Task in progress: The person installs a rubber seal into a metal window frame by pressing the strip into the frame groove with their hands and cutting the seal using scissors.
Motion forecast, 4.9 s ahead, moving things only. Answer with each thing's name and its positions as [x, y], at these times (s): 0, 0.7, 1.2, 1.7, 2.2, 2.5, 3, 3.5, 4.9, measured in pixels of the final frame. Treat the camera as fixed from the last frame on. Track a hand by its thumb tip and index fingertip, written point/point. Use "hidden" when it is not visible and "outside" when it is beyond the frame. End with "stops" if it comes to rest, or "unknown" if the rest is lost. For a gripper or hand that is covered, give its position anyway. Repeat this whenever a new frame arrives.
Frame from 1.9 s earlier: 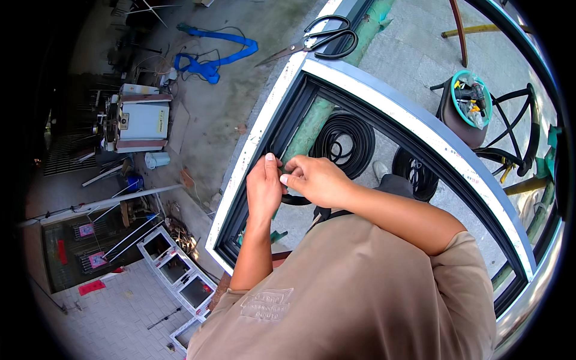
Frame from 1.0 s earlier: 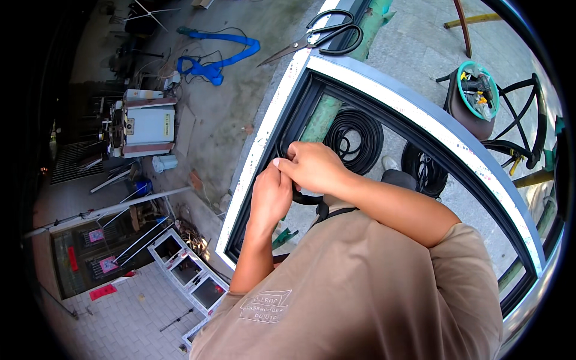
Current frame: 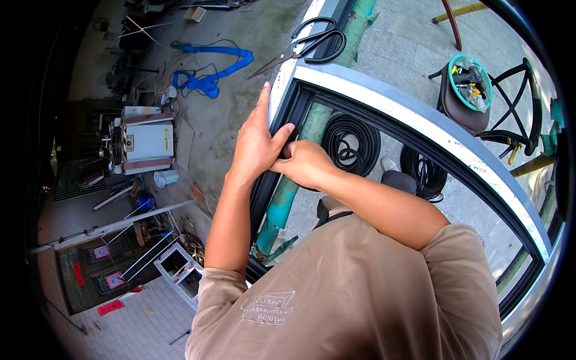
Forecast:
left hand: [291, 127]/[268, 86] [293, 117]/[268, 108] [291, 116]/[265, 114] [291, 93]/[271, 93] [293, 85]/[268, 90] [294, 91]/[270, 90] [298, 91]/[273, 85] [296, 92]/[271, 85] [294, 89]/[273, 75]
right hand: [269, 166]/[287, 168] [273, 153]/[269, 166] [274, 147]/[273, 165] [272, 148]/[273, 167] [269, 150]/[273, 172] [271, 151]/[271, 170] [272, 157]/[271, 171] [273, 159]/[272, 167] [267, 148]/[274, 168]

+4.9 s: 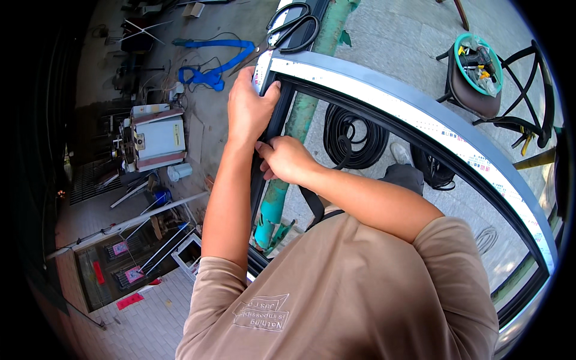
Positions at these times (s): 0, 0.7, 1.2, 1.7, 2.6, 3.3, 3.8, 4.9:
black rubber seal strip: [266, 139] [270, 142] [278, 135] [282, 131] [287, 159] [284, 159] [283, 163] [263, 158]
left hand: [278, 84]/[257, 72] [284, 99]/[255, 69] [283, 85]/[256, 80] [285, 82]/[258, 78] [272, 176]/[260, 172] [281, 178]/[275, 170] [294, 179]/[289, 170] [262, 166]/[263, 166]
right hand: [256, 145]/[266, 164] [260, 145]/[265, 162] [264, 149]/[263, 162] [264, 146]/[265, 160] [263, 137]/[271, 153] [265, 130]/[271, 146] [262, 133]/[275, 145] [270, 145]/[239, 132]

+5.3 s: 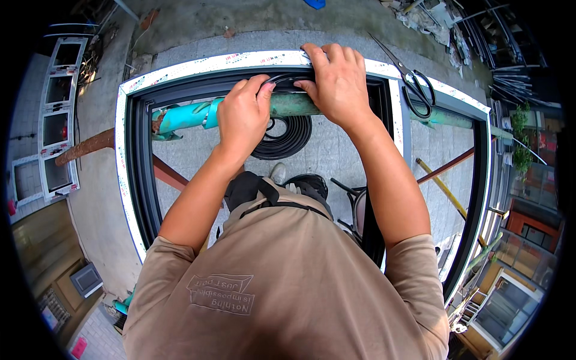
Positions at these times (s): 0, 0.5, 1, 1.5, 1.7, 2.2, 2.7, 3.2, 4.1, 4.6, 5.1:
black rubber seal strip: [279, 78] [289, 74] [286, 73] [278, 77] [278, 78] [274, 76] [276, 77] [265, 78] [237, 117] [239, 117] [199, 117]
left hand: [270, 85]/[265, 79] [280, 81]/[273, 79] [278, 78]/[270, 79] [273, 78]/[265, 82] [274, 76]/[265, 81] [272, 75]/[264, 82] [272, 74]/[263, 83] [265, 72]/[254, 82] [236, 156]/[233, 156] [241, 157]/[239, 148] [195, 160]/[207, 156]
right hand: [301, 82]/[306, 47] [311, 78]/[315, 46] [323, 82]/[312, 45] [298, 88]/[307, 46] [288, 82]/[299, 46] [286, 81]/[297, 47] [287, 79]/[298, 49] [272, 80]/[283, 49] [273, 79]/[286, 50] [279, 78]/[288, 45] [274, 81]/[291, 48]

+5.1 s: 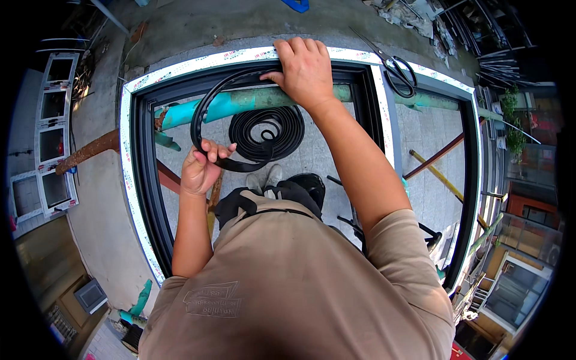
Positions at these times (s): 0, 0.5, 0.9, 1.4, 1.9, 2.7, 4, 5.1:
black rubber seal strip: [198, 112] [189, 99] [207, 82] [213, 84] [216, 88] [226, 94] [199, 90] [223, 52]
left hand: [195, 153]/[206, 149] [171, 103]/[181, 113] [196, 97]/[194, 82] [202, 102]/[200, 86] [206, 104]/[205, 88] [213, 116]/[213, 96] [193, 109]/[194, 87] [220, 81]/[220, 54]
right hand: [265, 77]/[278, 46] [262, 75]/[277, 46] [275, 69]/[281, 41] [279, 68]/[282, 40] [278, 69]/[283, 39] [279, 69]/[285, 39] [373, 194]/[387, 194] [384, 170]/[386, 183]

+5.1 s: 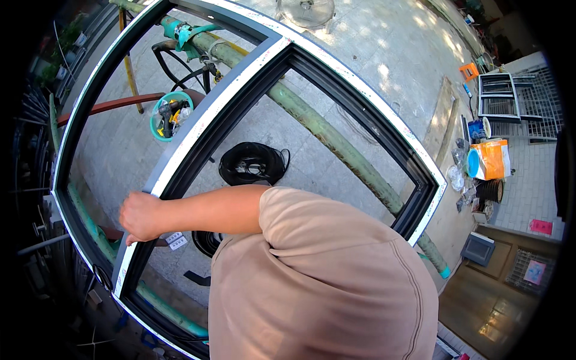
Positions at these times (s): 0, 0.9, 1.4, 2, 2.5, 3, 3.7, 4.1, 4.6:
black rubber seal strip: [196, 338] [225, 344] [213, 334] stops
left hand: [208, 328]/[199, 336] [219, 329]/[212, 341] [231, 327]/[219, 341] stops
right hand: [133, 246]/[137, 223] [138, 249]/[140, 227] [140, 232]/[141, 210] [141, 224]/[138, 203] stops

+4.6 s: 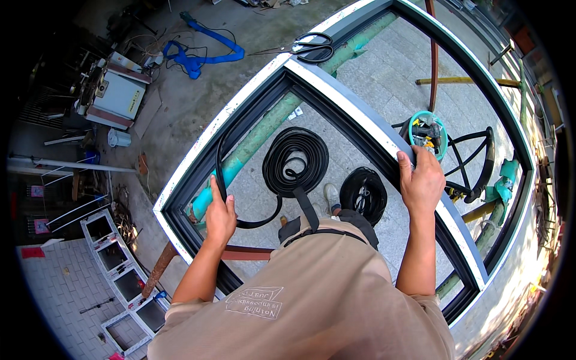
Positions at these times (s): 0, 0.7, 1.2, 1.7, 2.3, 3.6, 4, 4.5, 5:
black rubber seal strip: [220, 178] [219, 178] [219, 178] [219, 179] [219, 179] [216, 171] [217, 166] [214, 168] [211, 174]
left hand: [228, 198]/[209, 177] [229, 198]/[208, 178] [228, 198]/[208, 178] [229, 198]/[208, 177] [229, 198]/[209, 178] [221, 185]/[222, 180] [217, 179]/[228, 177] [212, 175]/[230, 180] [203, 175]/[220, 180]

